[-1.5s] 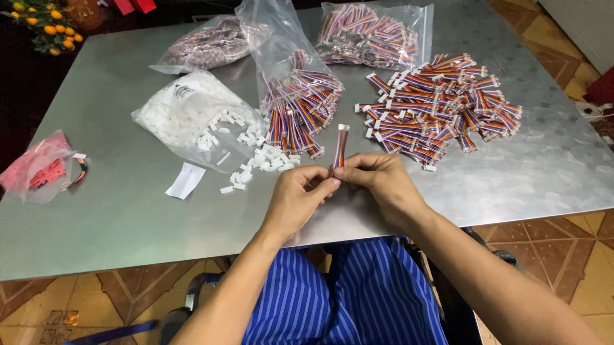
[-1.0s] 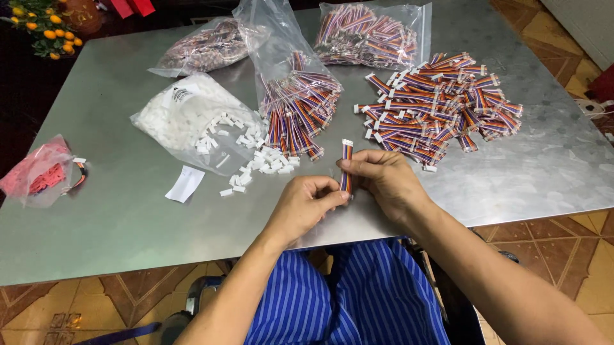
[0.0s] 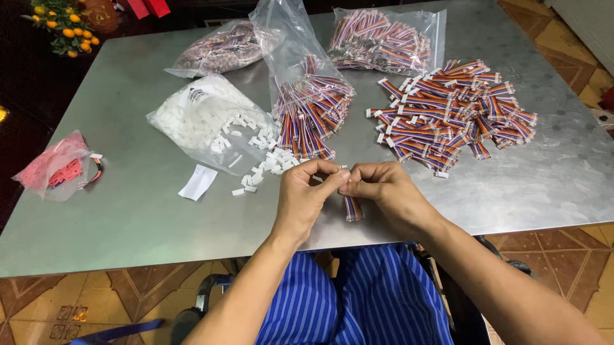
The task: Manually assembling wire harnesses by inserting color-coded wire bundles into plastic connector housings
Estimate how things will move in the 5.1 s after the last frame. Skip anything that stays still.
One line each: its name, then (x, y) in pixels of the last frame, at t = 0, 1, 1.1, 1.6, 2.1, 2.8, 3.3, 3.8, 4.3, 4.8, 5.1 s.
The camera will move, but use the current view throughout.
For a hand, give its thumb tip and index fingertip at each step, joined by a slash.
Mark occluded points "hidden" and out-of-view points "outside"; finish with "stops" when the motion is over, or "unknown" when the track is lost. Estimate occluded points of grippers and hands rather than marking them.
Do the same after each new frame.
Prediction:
multicolored ribbon wire bundle: (351, 196) (370, 159) (372, 153) (361, 166) (347, 170) (350, 172) stops
small white connector housing: hidden hidden hidden hidden (333, 164) (339, 168) (342, 172) stops
left hand: (350, 172)/(345, 172) (338, 178)/(331, 158) (339, 184)/(337, 157) (335, 170)/(338, 166) (328, 162)/(334, 154) (334, 165)/(340, 157) (338, 168)/(343, 160) (337, 167)/(343, 160) (337, 168)/(343, 161) (339, 179)/(344, 163) (336, 180)/(341, 165)
right hand: (336, 192)/(344, 199) (362, 155)/(363, 160) (367, 151)/(368, 156) (354, 166)/(355, 170) (348, 173)/(350, 177) (347, 173)/(349, 179) (350, 174)/(347, 183) (350, 175)/(350, 183) (350, 177)/(349, 184) (354, 178)/(354, 184) (351, 182)/(353, 185)

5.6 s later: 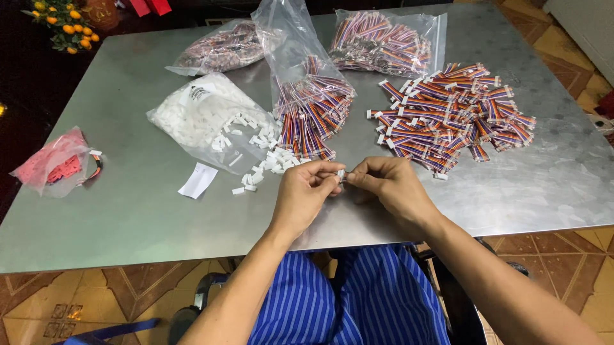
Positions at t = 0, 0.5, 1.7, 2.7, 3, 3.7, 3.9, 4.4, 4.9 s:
multicolored ribbon wire bundle: hidden hidden hidden hidden (324, 147) (346, 157) (347, 159) (351, 161) (356, 174)
left hand: (338, 179)/(343, 167) (340, 177)/(343, 165) (335, 165)/(342, 177) (294, 154)/(300, 157) (303, 157)/(303, 159) (345, 183)/(347, 183) (347, 185)/(349, 188) (347, 183)/(350, 188) (354, 193)/(355, 200)
right hand: (348, 178)/(347, 183) (347, 180)/(348, 185) (342, 174)/(340, 180) (340, 142)/(344, 134) (323, 138)/(325, 137) (340, 177)/(341, 172) (338, 179)/(341, 175) (341, 179)/(345, 179) (346, 168)/(351, 170)

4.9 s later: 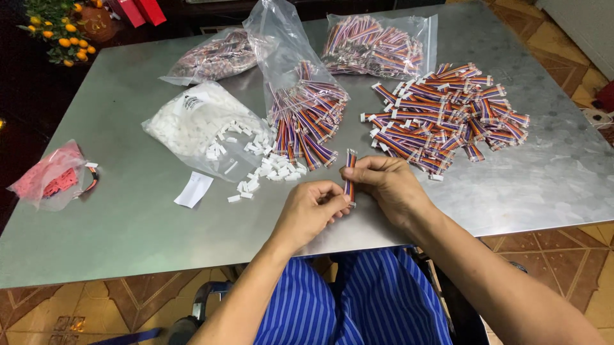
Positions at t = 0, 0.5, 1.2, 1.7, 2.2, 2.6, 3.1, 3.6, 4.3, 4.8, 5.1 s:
multicolored ribbon wire bundle: (350, 178) (343, 199) (330, 181) (350, 162) (347, 166) (347, 165) (348, 163) (351, 165) (340, 174) stops
small white connector housing: hidden hidden hidden hidden hidden (317, 186) (322, 180) (325, 172) (329, 168) stops
left hand: (349, 198)/(350, 204) (338, 174)/(337, 173) (328, 172)/(327, 178) (293, 188)/(288, 178) (300, 187)/(301, 181) (315, 190)/(314, 188) (320, 182)/(321, 177) (330, 174)/(327, 166) (325, 170)/(329, 159) stops
right hand: (340, 173)/(345, 175) (325, 190)/(331, 194) (324, 180)/(326, 187) (349, 163)/(349, 168) (347, 168)/(347, 172) (348, 167)/(348, 171) (349, 165)/(349, 169) (353, 167)/(352, 170) (344, 176)/(343, 179) stops

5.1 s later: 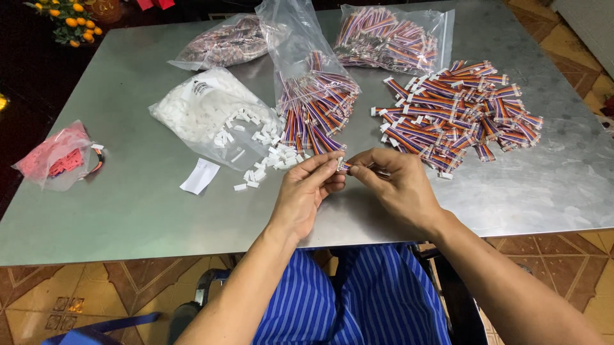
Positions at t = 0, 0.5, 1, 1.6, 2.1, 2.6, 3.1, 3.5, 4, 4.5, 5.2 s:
left hand: (335, 163)/(340, 153) (337, 165)/(342, 156) (330, 173)/(336, 166) (340, 169)/(341, 168) (338, 174)/(337, 173) (347, 171)/(346, 165) (345, 165)/(345, 164) (343, 162)/(342, 167) (341, 163)/(338, 169) (325, 180)/(324, 175) (333, 166)/(333, 154)
right hand: (354, 171)/(352, 173) (350, 172)/(348, 179) (352, 166)/(350, 173) (347, 171)/(347, 177) (348, 174)/(346, 178) (348, 170)/(348, 176) (344, 175)/(344, 177) (337, 173)/(337, 176) (342, 170)/(342, 175) (356, 162)/(356, 167) (355, 164)/(354, 169)

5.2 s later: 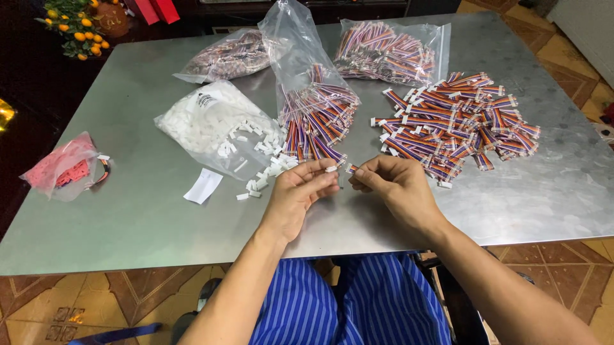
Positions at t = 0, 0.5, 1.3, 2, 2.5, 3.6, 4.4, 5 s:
small white connector housing: (331, 169) (335, 169) (342, 177) (347, 179) (347, 179) (341, 177) stops
left hand: (334, 176)/(334, 164) (332, 168)/(335, 160) (337, 174)/(343, 165) (343, 184)/(346, 168) (344, 184)/(346, 168) (338, 182)/(343, 169) stops
right hand: (356, 173)/(354, 179) (355, 177)/(354, 180) (354, 180)/(352, 186) (359, 184)/(357, 191) (362, 183)/(362, 187) (351, 181)/(349, 185) stops

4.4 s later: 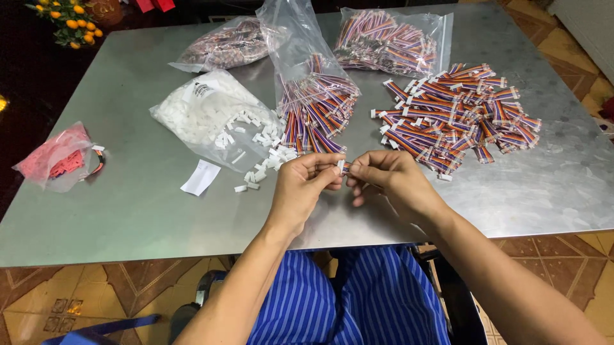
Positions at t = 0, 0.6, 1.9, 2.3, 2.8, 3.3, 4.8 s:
multicolored ribbon wire bundle: (350, 169) (352, 169) (355, 182) (348, 173) (345, 173) (356, 186) hidden
left hand: (338, 170)/(342, 156) (338, 170)/(343, 156) (337, 160)/(342, 173) (335, 157)/(335, 173) (331, 156)/(333, 172) (321, 151)/(338, 163) (339, 162)/(344, 163)
right hand: (348, 169)/(347, 177) (349, 173)/(350, 175) (344, 169)/(344, 176) (341, 175)/(341, 181) (343, 172)/(342, 180) (344, 171)/(342, 177) (336, 181)/(333, 163)

